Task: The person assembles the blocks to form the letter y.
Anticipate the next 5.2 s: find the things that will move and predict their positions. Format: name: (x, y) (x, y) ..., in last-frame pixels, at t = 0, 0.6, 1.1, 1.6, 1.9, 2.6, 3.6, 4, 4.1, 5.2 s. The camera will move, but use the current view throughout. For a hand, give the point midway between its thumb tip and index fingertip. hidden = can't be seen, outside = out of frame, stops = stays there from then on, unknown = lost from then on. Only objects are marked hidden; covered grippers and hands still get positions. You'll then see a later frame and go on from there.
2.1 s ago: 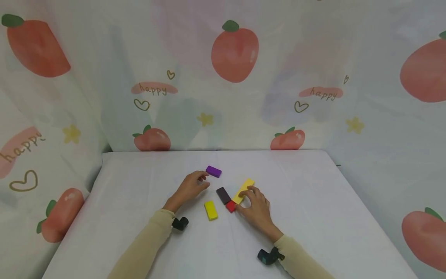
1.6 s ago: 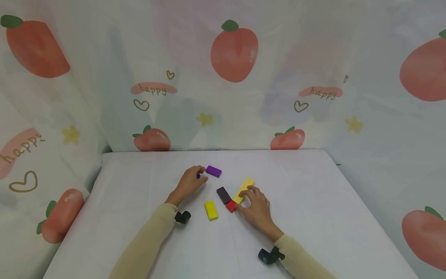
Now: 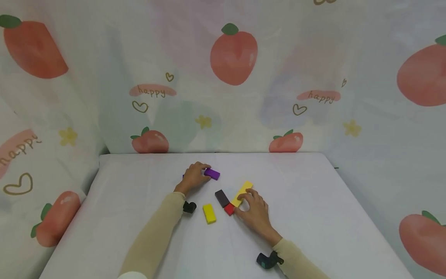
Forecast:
purple block: (213, 174) (210, 174) (210, 173) (208, 168) (209, 168) (211, 172) (212, 180) stops

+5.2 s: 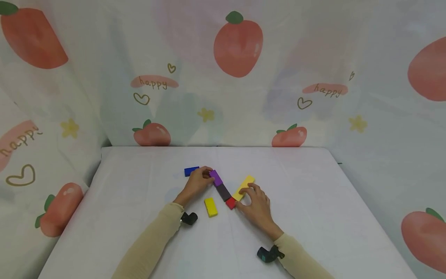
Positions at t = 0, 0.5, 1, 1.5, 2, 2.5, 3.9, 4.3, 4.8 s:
left hand: (222, 174) (222, 174) (221, 175) (221, 175) (221, 176) (219, 175) (209, 174) (215, 185) (219, 200)

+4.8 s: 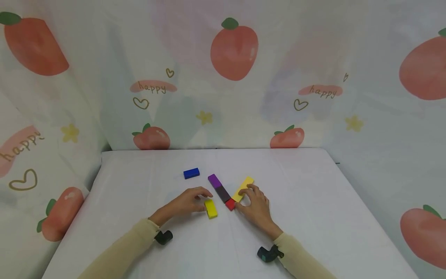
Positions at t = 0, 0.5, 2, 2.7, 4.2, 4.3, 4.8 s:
bright yellow block: (211, 208) (211, 209) (209, 208) (213, 208) (222, 209) stops
left hand: (218, 201) (221, 208) (220, 210) (224, 209) (231, 212) stops

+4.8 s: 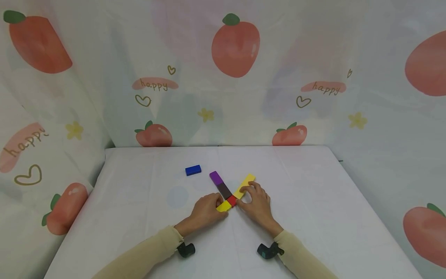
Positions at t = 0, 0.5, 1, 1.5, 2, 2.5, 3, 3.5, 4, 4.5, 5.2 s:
left hand: (233, 209) (234, 207) (226, 200) (217, 188) (208, 177) (202, 173) stops

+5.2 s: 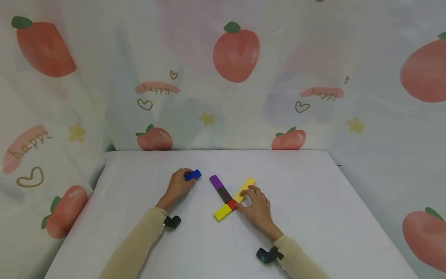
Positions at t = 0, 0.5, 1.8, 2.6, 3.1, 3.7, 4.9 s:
blue block: (193, 175) (196, 177) (203, 190) (205, 204) (207, 212) (207, 218) (208, 222)
left hand: (202, 175) (205, 177) (212, 190) (215, 204) (217, 213) (217, 219) (218, 222)

